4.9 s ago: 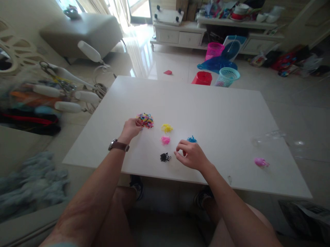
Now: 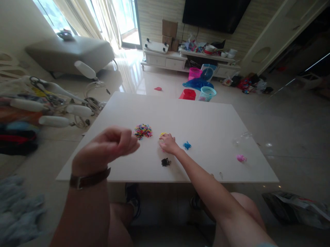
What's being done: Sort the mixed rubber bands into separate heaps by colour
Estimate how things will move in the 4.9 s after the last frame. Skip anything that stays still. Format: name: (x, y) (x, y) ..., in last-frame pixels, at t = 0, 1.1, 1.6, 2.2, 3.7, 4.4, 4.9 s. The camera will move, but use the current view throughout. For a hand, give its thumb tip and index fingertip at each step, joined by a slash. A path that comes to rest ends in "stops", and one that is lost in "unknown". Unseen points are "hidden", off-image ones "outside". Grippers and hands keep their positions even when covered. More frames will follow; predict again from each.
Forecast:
small bunch of mixed rubber bands: hidden hidden (145, 130) (156, 139) (179, 142) stops
red rubber band: hidden hidden hidden hidden hidden (185, 144) (188, 158)
left hand: (123, 136)/(116, 146) (148, 136)/(148, 137) (149, 130)/(145, 132) (155, 140)/(156, 140) (184, 144)/(180, 146) (181, 143)/(179, 144) (181, 143)/(179, 145)
right hand: (160, 143)/(159, 140) (182, 148)/(180, 147) (181, 149)/(179, 148) (181, 149)/(179, 148) (181, 142)/(179, 144) (185, 145)/(185, 144) (189, 159)/(188, 157)

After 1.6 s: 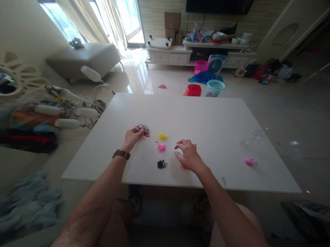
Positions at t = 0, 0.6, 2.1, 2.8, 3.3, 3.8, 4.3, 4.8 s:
small bunch of mixed rubber bands: (142, 131) (153, 140) (172, 145) (174, 143) (174, 145) (176, 146) (176, 147) (175, 152)
red rubber band: hidden hidden hidden (182, 146) (186, 161) hidden hidden hidden
left hand: (145, 130)/(142, 132) (152, 141)/(153, 141) (177, 147)/(174, 149) (175, 145)/(174, 146) (175, 145)/(174, 147) (177, 145)/(176, 148) (178, 150)/(177, 151) (177, 155)/(177, 156)
right hand: (176, 152)/(175, 150) (176, 152)/(175, 150) (174, 145)/(172, 147) (182, 147)/(181, 146) (188, 162)/(186, 159) (177, 145)/(175, 145) (175, 147)/(174, 147) (176, 151)/(174, 154)

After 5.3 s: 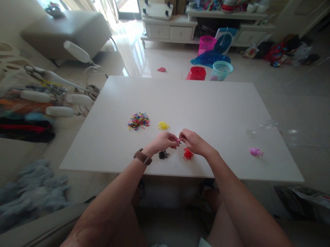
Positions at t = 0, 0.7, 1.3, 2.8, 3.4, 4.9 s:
small bunch of mixed rubber bands: (180, 142) (179, 139) (177, 136) hidden hidden hidden
left hand: (180, 144)/(180, 145) (162, 152)/(166, 153) (179, 136)/(179, 137) (159, 134)/(162, 133) (159, 131)/(163, 129) (138, 134)/(138, 134)

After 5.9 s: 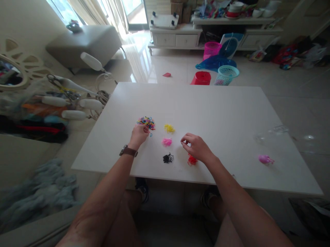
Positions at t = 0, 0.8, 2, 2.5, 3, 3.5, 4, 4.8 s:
blue rubber band: hidden hidden (186, 136) (195, 137) hidden hidden hidden hidden
red rubber band: hidden hidden (181, 140) (181, 142) (182, 143) (184, 142) (184, 144) (196, 152)
left hand: (147, 134)/(149, 132) (149, 134)/(150, 135) (182, 141)/(181, 140) (182, 141)/(181, 141) (182, 144)/(182, 139) (183, 145)/(183, 139) (183, 148)/(183, 142) (177, 141)/(178, 140)
right hand: (183, 143)/(181, 145) (184, 143)/(183, 146) (188, 135)/(186, 137) (197, 138)/(195, 138) (186, 137)/(184, 138) (184, 142)/(182, 142) (187, 143)/(184, 145) (198, 152)/(196, 153)

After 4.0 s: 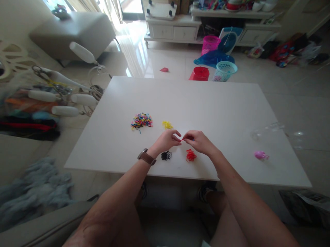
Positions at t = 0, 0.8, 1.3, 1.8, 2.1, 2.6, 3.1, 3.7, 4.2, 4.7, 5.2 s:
red rubber band: (183, 141) (194, 149) hidden hidden hidden hidden hidden hidden hidden hidden hidden
red rubber band: hidden hidden hidden hidden hidden hidden hidden (185, 131) (195, 155) hidden hidden
red rubber band: hidden hidden hidden hidden hidden hidden hidden (180, 133) (183, 136) (185, 138) (193, 153)
left hand: (181, 144)/(181, 139) (176, 138)/(177, 137) (166, 135)/(165, 135) (151, 132)/(147, 128) (145, 123)/(144, 122) (146, 118)/(141, 116) (170, 127)/(168, 127) (182, 133)/(179, 133) (186, 137)/(183, 137) (188, 139)/(186, 140) (186, 139)/(184, 138)
right hand: (186, 140)/(183, 141) (196, 149)/(194, 150) (193, 142)/(192, 144) (192, 143)/(191, 145) (192, 144)/(191, 145) (191, 144)/(190, 146) (185, 135)/(184, 135) (185, 131)/(186, 132) (196, 157)/(197, 157) (186, 139)/(184, 138) (195, 155)/(195, 154)

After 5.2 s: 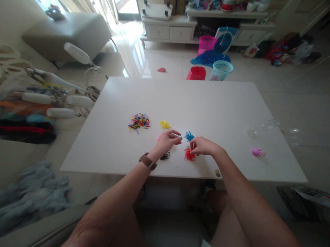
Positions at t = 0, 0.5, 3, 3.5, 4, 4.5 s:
blue rubber band: hidden (182, 138) (191, 132) hidden hidden hidden
left hand: (184, 138)/(181, 137) (185, 137)/(180, 138) (146, 136)/(148, 134) unknown
right hand: (193, 154)/(193, 153) (184, 141)/(182, 138) (192, 133)/(190, 133) stops

